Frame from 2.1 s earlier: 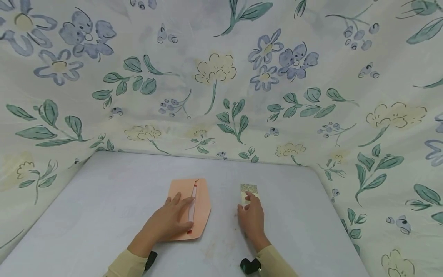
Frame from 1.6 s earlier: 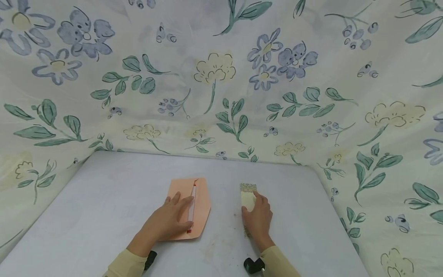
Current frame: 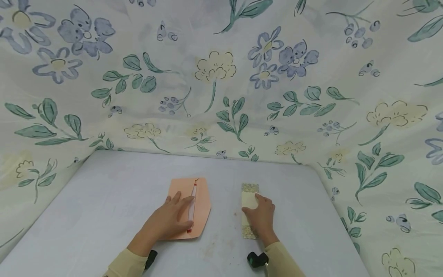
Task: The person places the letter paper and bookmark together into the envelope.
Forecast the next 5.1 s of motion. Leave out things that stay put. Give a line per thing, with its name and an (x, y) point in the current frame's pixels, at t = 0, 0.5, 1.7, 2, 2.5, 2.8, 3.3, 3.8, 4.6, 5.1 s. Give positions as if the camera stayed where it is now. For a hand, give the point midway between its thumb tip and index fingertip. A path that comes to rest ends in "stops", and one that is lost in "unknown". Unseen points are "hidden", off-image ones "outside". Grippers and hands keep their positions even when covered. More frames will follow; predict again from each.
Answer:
cream bookmark with patterned ends: (251, 209) (250, 209) (249, 206) (247, 205) (243, 204) (241, 203) (237, 203) (233, 203) (227, 202) (224, 201)
right hand: (238, 200) (238, 199) (242, 196) (241, 195) (236, 193) (233, 193) (229, 192) (225, 191) (219, 190) (216, 190)

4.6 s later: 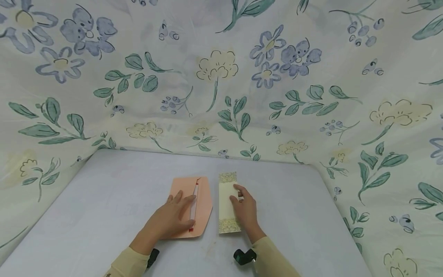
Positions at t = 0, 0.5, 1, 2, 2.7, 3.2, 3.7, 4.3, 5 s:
cream bookmark with patterned ends: (228, 202) (226, 201) (222, 201) (215, 202) (213, 202) (209, 204) (207, 205) (204, 205) (200, 205)
right hand: (221, 190) (218, 189) (214, 189) (208, 190) (206, 190) (203, 193) (201, 194) (201, 193) (196, 193)

